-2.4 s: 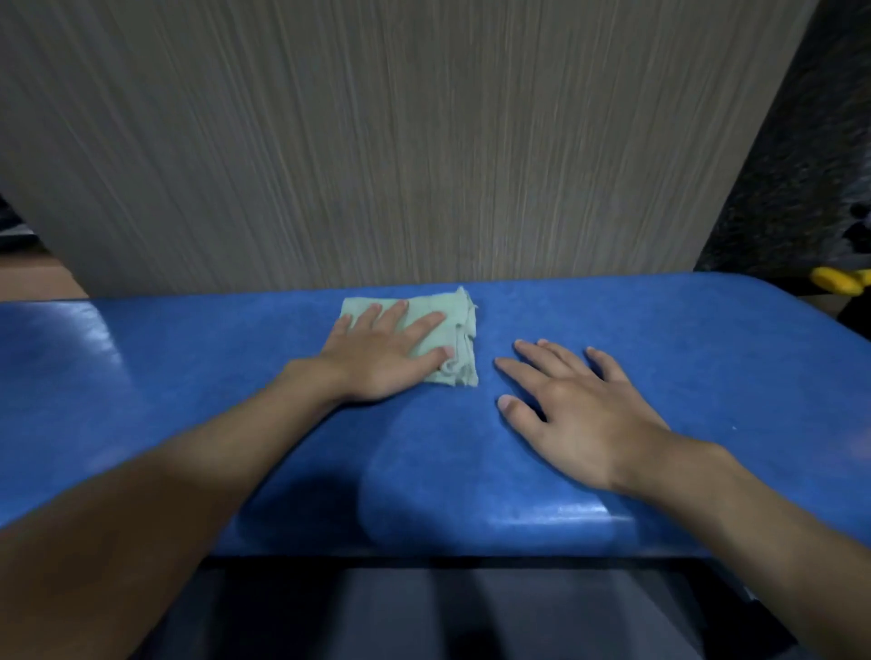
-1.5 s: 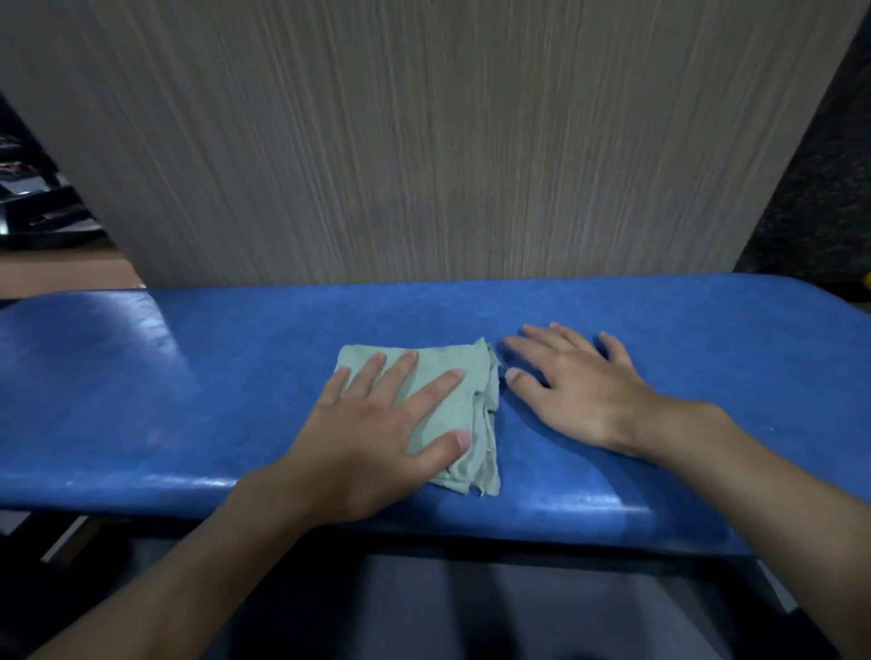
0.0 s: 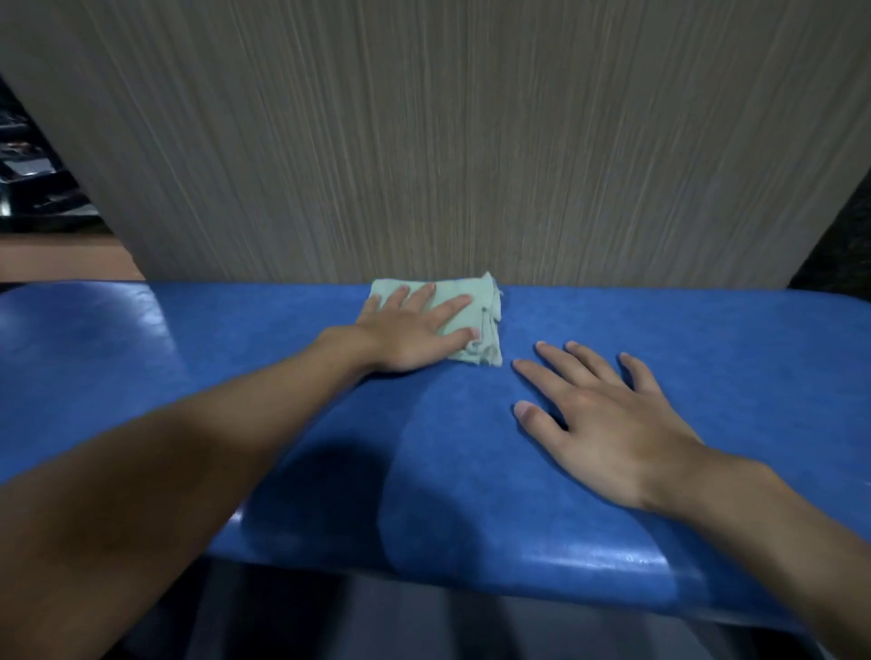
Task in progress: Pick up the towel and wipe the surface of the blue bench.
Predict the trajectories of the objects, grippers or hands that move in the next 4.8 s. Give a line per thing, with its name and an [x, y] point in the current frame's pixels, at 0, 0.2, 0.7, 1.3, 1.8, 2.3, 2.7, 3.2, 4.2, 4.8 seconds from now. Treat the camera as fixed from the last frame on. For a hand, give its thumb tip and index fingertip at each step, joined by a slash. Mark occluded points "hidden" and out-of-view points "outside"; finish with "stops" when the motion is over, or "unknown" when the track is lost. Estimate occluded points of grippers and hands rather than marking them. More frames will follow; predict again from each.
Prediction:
folded light green towel: [435, 320] [437, 300] [402, 460] [421, 309] [381, 420] [396, 336] [399, 319] [344, 436] [292, 460] [358, 299]
left hand: [472, 331]/[466, 294] [475, 309]/[465, 281] [451, 504]/[464, 399] [454, 320]/[450, 287] [426, 456]/[435, 372] [430, 350]/[432, 307] [432, 333]/[432, 296] [384, 468]/[406, 378] [331, 499]/[365, 403] [389, 306]/[389, 280]
right hand: [521, 400]/[514, 353] [520, 397]/[513, 352] [520, 393]/[513, 353] [514, 389]/[504, 345] [513, 389]/[504, 348] [483, 381]/[479, 342] [482, 382]/[481, 342] [473, 366]/[475, 333] [462, 368]/[465, 337] [435, 374]/[438, 337]

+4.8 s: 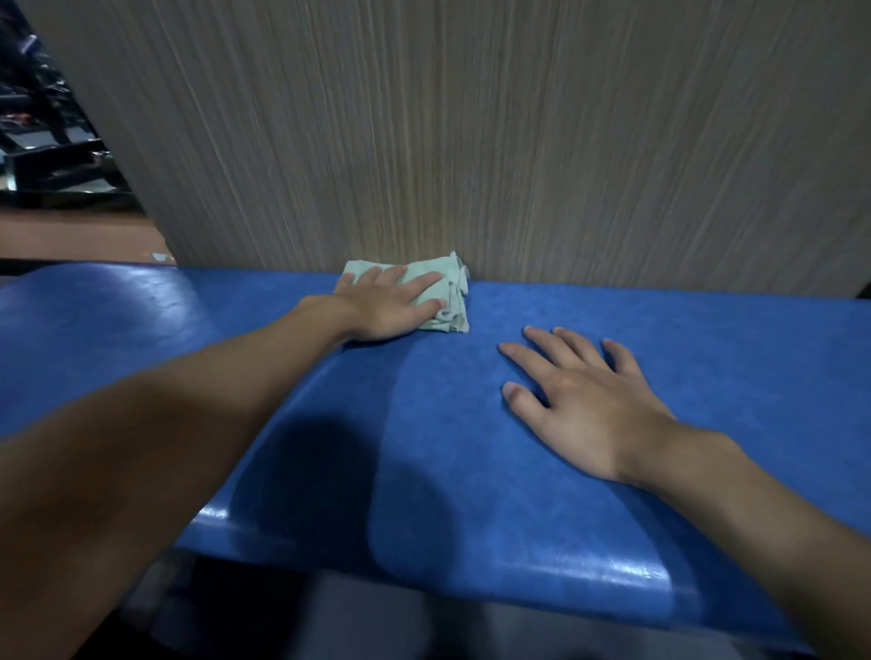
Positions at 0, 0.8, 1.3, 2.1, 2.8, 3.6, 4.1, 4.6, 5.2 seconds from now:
folded light green towel: [406, 293] [362, 379] [373, 321] [370, 306] [282, 454] [336, 334] [277, 385] [321, 311] [266, 361]
left hand: [441, 302]/[436, 274] [405, 407]/[410, 339] [410, 336]/[408, 295] [405, 317]/[404, 282] [325, 493]/[353, 394] [373, 352]/[377, 306] [316, 413]/[342, 343] [353, 325]/[359, 288] [295, 382]/[322, 325]
right hand: [509, 379]/[501, 338] [473, 368]/[475, 330] [473, 363]/[475, 327] [455, 372]/[452, 331] [420, 365]/[424, 325] [415, 373]/[419, 333] [387, 366]/[396, 329] [386, 364]/[395, 329] [359, 352]/[366, 318]

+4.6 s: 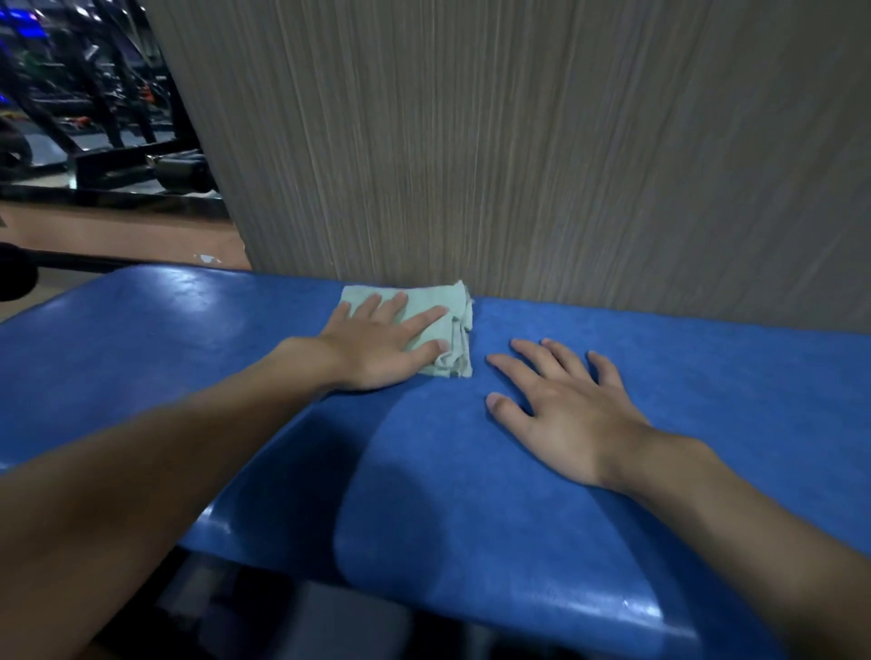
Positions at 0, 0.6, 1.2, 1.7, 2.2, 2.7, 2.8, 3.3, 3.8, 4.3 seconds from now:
folded light green towel: [406, 328] [366, 379] [346, 384] [342, 358] [342, 339] [274, 404] [306, 363] [323, 327] [235, 405] [310, 308]
left hand: [440, 344]/[442, 306] [403, 404]/[416, 344] [387, 414]/[400, 352] [376, 379]/[385, 330] [374, 358]/[381, 315] [307, 432]/[336, 362] [340, 384]/[351, 331] [351, 345]/[358, 307] [263, 433]/[300, 365] [338, 319]/[346, 288]
right hand: [490, 390]/[488, 352] [457, 374]/[456, 338] [456, 374]/[453, 341] [419, 374]/[421, 335] [419, 373]/[421, 335] [379, 372]/[387, 333] [379, 372]/[387, 331] [380, 370]/[389, 330] [350, 369]/[363, 331] [354, 367]/[365, 327]

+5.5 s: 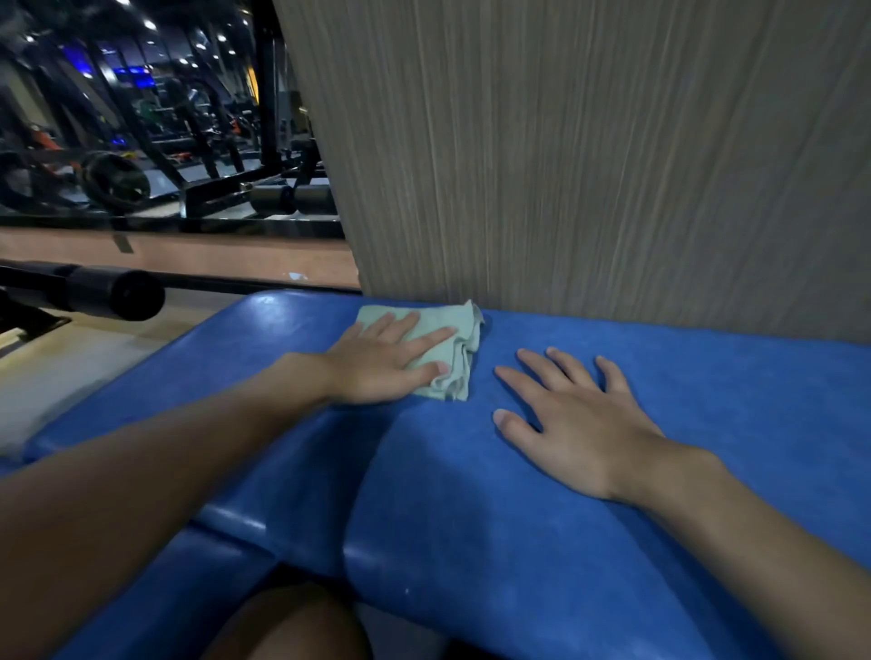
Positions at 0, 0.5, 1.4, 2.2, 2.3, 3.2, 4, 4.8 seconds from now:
folded light green towel: [412, 350] [360, 434] [304, 457] [351, 361] [313, 402] [339, 340] [334, 316] [203, 427]
left hand: [445, 367]/[452, 327] [381, 466]/[409, 396] [322, 500]/[357, 419] [376, 381]/[390, 335] [336, 435]/[364, 376] [363, 355]/[374, 319] [358, 327]/[366, 298] [251, 448]/[276, 388]
right hand: [499, 407]/[497, 360] [467, 401]/[473, 353] [446, 391]/[449, 347] [424, 396]/[431, 354] [424, 398]/[432, 357] [402, 384]/[409, 345] [363, 386]/[374, 344] [336, 378]/[348, 342]

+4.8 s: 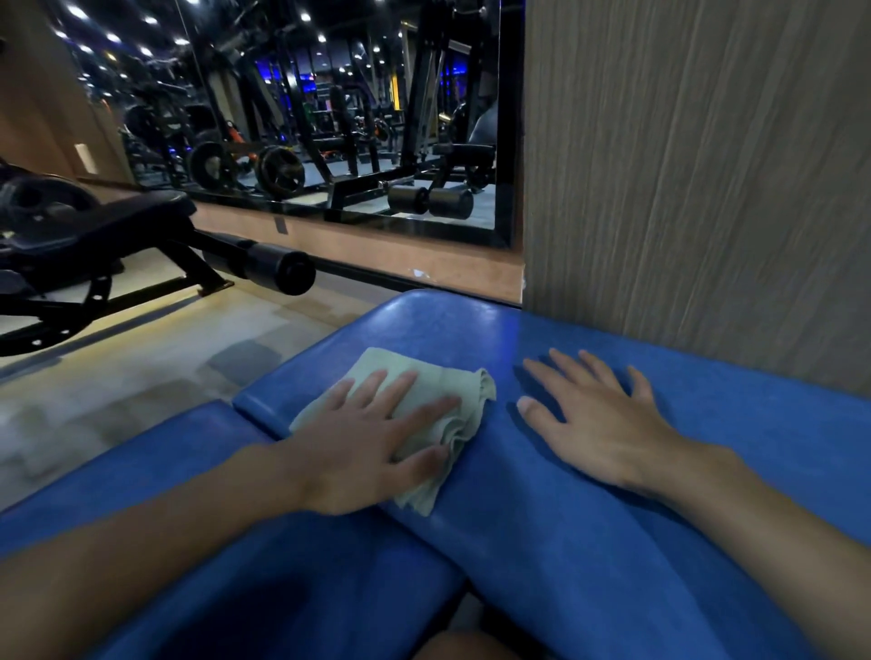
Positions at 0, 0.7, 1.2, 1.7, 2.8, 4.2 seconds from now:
folded light green towel: [397, 419] [448, 344] [387, 392] [440, 320] [423, 315] [493, 328]
left hand: [446, 452]/[458, 394] [480, 364]/[491, 330] [423, 419]/[442, 374] [471, 335]/[476, 307] [452, 328]/[457, 303] [539, 342]/[536, 314]
right hand: [520, 397]/[524, 359] [518, 410]/[520, 366] [489, 397]/[495, 359] [494, 397]/[498, 357] [479, 390]/[486, 351] [654, 398]/[652, 365]

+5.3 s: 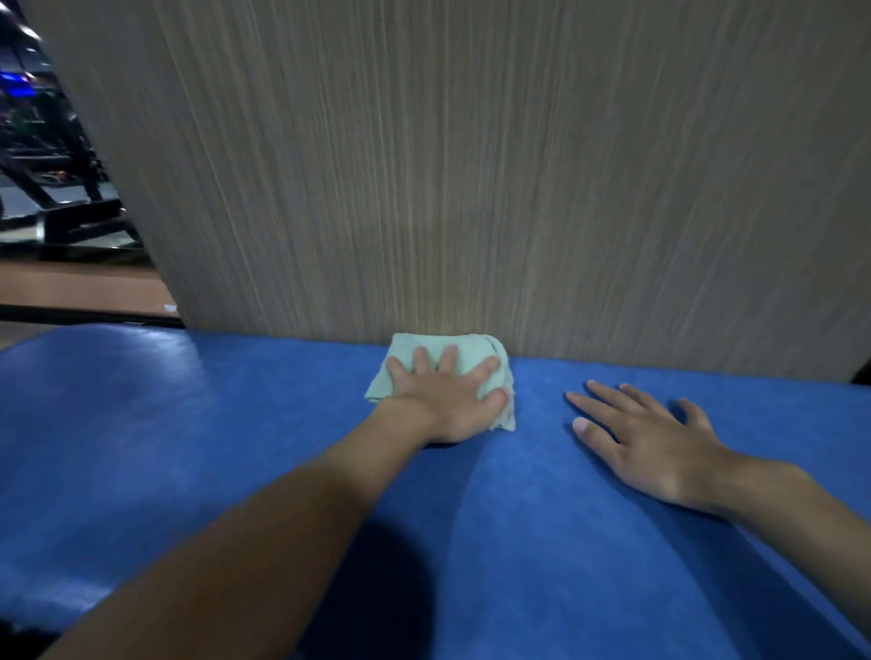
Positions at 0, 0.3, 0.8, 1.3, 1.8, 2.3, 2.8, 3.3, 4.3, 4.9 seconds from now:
folded light green towel: [444, 381] [461, 379] [505, 379] [721, 399] outside outside [844, 466] [634, 434] [451, 414] [198, 392]
left hand: [502, 391]/[494, 357] [436, 352]/[430, 330] [423, 367]/[430, 347] [602, 394]/[595, 367] [770, 446]/[737, 395] [766, 449]/[735, 399] [680, 450]/[663, 403] [503, 432]/[501, 391] [509, 426]/[494, 372] [239, 395]/[245, 353]
right hand: [576, 417]/[564, 391] [496, 368]/[495, 341] [460, 376]/[460, 350] [673, 389]/[659, 361] [862, 405]/[852, 379] outside [776, 452]/[761, 411] [579, 426]/[578, 390] [530, 418]/[530, 384] [252, 401]/[271, 379]

